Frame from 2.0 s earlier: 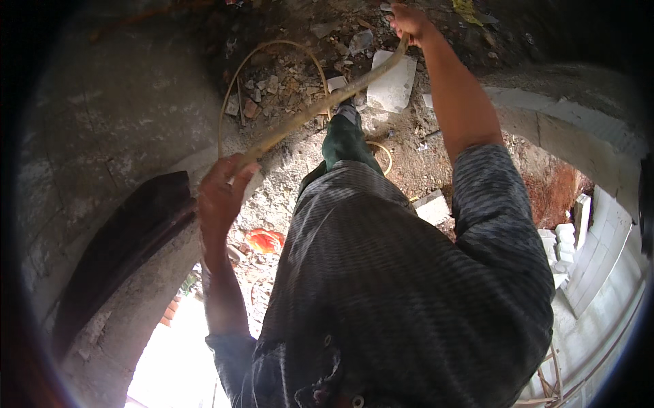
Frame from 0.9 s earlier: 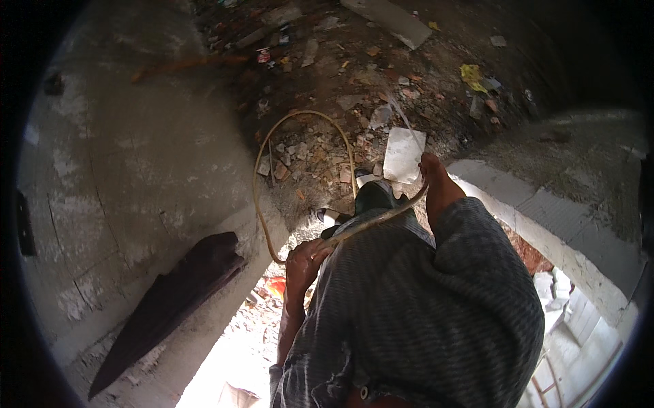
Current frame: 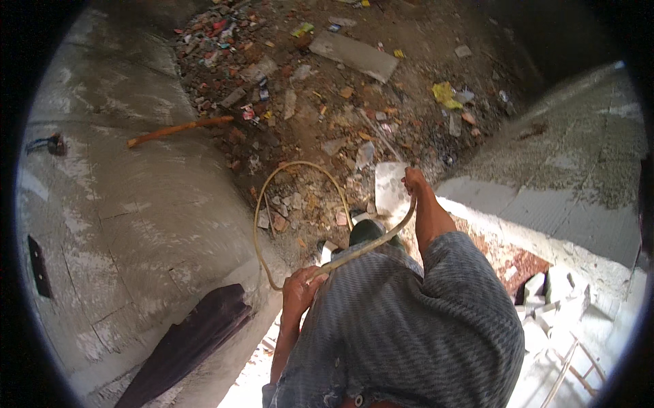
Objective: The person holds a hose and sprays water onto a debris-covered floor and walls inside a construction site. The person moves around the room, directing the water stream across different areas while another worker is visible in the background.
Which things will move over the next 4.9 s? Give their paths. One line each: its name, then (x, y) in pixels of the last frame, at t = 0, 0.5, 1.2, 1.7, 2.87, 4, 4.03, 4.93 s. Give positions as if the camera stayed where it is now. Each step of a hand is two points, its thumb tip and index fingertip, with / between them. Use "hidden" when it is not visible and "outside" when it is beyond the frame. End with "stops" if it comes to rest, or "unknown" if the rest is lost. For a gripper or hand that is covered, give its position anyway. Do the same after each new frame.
yellowish water hose: (370, 247) (361, 229) (348, 216) (347, 213) (367, 217) (375, 210) (374, 211) (382, 188)
left hand: (324, 278)/(317, 271) (320, 270)/(313, 264) (313, 267)/(306, 260) (312, 265)/(306, 257) (318, 258)/(309, 250) (325, 244)/(318, 235) (325, 244)/(318, 234) (318, 224)/(312, 218)
right hand: (406, 168)/(403, 180) (388, 127)/(386, 140) (368, 101)/(366, 115) (368, 100)/(370, 111) (426, 128)/(420, 141) (449, 129)/(441, 140) (450, 132)/(443, 142) (463, 155)/(450, 160)

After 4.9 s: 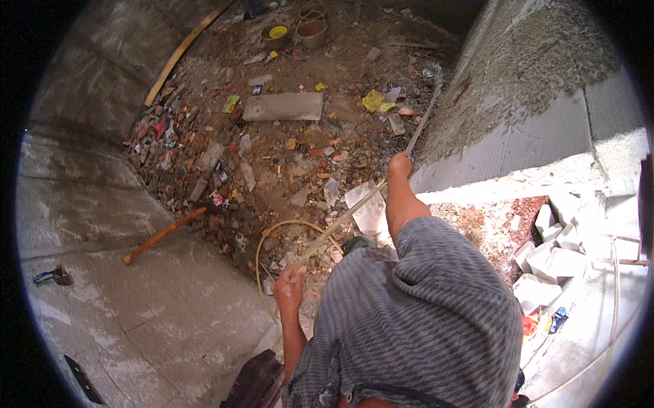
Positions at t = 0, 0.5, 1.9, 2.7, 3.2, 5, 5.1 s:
yellowish water hose: (345, 216) (338, 211) (335, 232) (318, 240) (311, 236) (299, 257) (298, 259)
left hand: (302, 270)/(296, 267) (297, 266)/(289, 264) (308, 287)/(300, 284) (312, 300)/(303, 296) (308, 301)/(298, 299) (315, 313)/(306, 311) (315, 313)/(305, 311)
right hand: (405, 150)/(398, 160) (399, 148)/(389, 155) (338, 128)/(341, 142) (282, 132)/(290, 144) (276, 126)/(282, 136) (224, 163)/(235, 171) (221, 163)/(232, 171)

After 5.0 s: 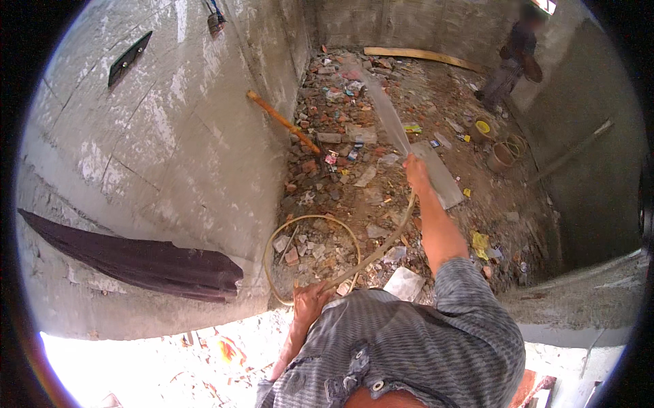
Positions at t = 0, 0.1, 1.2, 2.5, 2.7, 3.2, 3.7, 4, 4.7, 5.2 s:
yellowish water hose: (374, 255) (373, 255) (374, 262) (377, 213) (375, 212) (375, 220) (369, 203) (370, 209) (354, 213) (332, 159)
left hand: (331, 295)/(326, 285) (331, 295)/(326, 285) (329, 295)/(325, 287) (336, 267)/(328, 259) (335, 268)/(327, 259) (337, 269)/(330, 263) (330, 259)/(324, 251) (331, 265)/(324, 257) (316, 258)/(311, 250) (294, 217)/(290, 214)
right hand: (410, 155)/(405, 166) (409, 152)/(404, 164) (403, 182)/(402, 180) (397, 94)/(392, 110) (397, 96)/(392, 112) (398, 104)/(392, 121) (401, 86)/(394, 101) (394, 95)/(387, 109) (379, 111)/(379, 125) (374, 62)/(365, 75)

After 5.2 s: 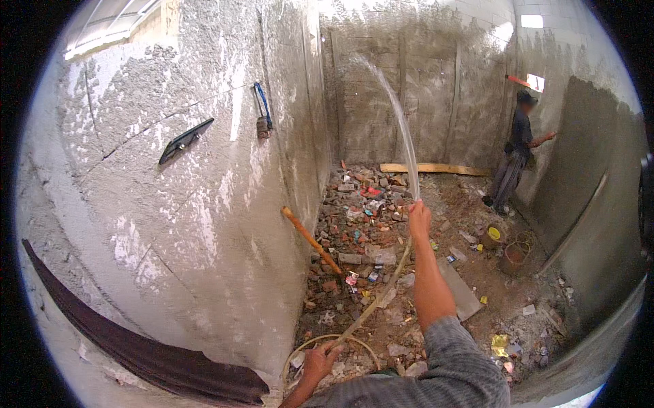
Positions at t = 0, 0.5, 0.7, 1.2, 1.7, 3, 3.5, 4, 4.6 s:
yellowish water hose: (381, 296) (398, 268) (399, 267) (400, 261) (404, 264) (403, 295) (399, 312) (399, 316) (399, 310)
left hand: (341, 349)/(333, 344) (365, 323)/(352, 319) (367, 321)/(356, 319) (368, 312)/(359, 311) (369, 314)/(358, 312) (369, 338)/(361, 335) (367, 344)/(359, 343) stops
right hand: (420, 200)/(411, 212) (428, 176)/(419, 187) (425, 171)/(417, 183) (433, 171)/(424, 182) (441, 175)/(432, 185) (432, 216)/(429, 225) (431, 232)/(430, 241) (426, 237)/(426, 245) (420, 228)/(422, 236)

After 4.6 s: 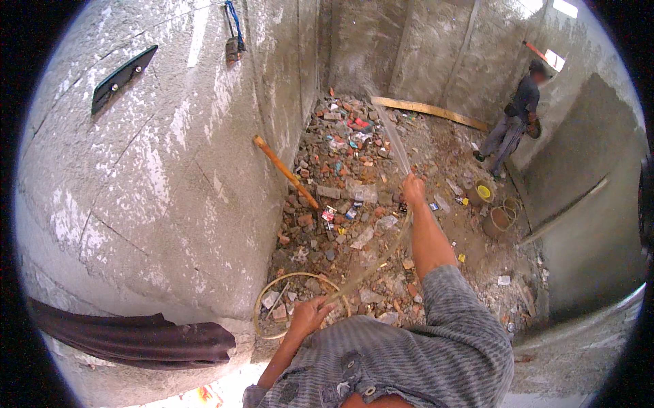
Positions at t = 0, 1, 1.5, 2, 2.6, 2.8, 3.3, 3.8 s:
yellowish water hose: (372, 267) (375, 237) (376, 244) (375, 259) (396, 227) (403, 222) (411, 214) (418, 206)
left hand: (334, 307)/(328, 300) (332, 287)/(326, 280) (334, 291)/(326, 284) (337, 297)/(329, 288) (348, 275)/(338, 269) (353, 271)/(344, 265) (362, 264)/(352, 255) (372, 256)/(362, 248)
right hand: (408, 174)/(408, 183) (425, 134)/(415, 145) (418, 153)/(419, 156) (415, 169)/(418, 172) (458, 140)/(445, 148) (467, 136)/(453, 142) (473, 127)/(459, 133) (480, 123)/(467, 128)

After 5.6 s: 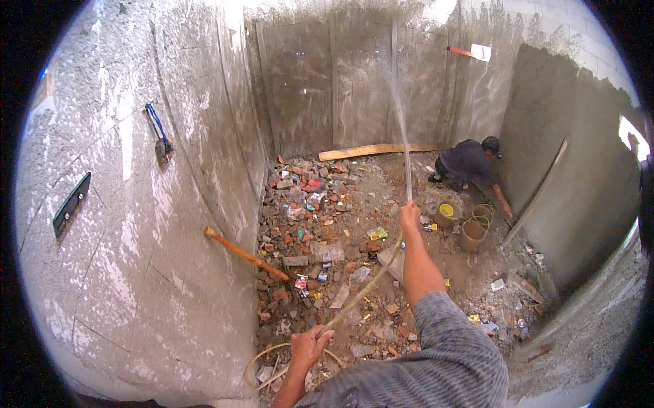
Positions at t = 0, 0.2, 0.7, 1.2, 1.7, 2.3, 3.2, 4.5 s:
yellowish water hose: (370, 286) (370, 290) (367, 308) (366, 308) (365, 297) (364, 301) (364, 288) (364, 362)
left hand: (332, 333)/(325, 330) (333, 336)/(325, 332) (329, 347)/(322, 343) (329, 351)/(322, 346) (329, 345)/(322, 340) (327, 348)/(318, 343) (327, 339)/(320, 334) (333, 392)/(325, 388)
right hand: (408, 200)/(405, 207) (405, 210)/(406, 217) (405, 229)/(402, 238) (397, 222)/(394, 232) (395, 201)/(393, 210) (397, 210)/(396, 218) (405, 192)/(397, 202) (368, 288)/(372, 294)

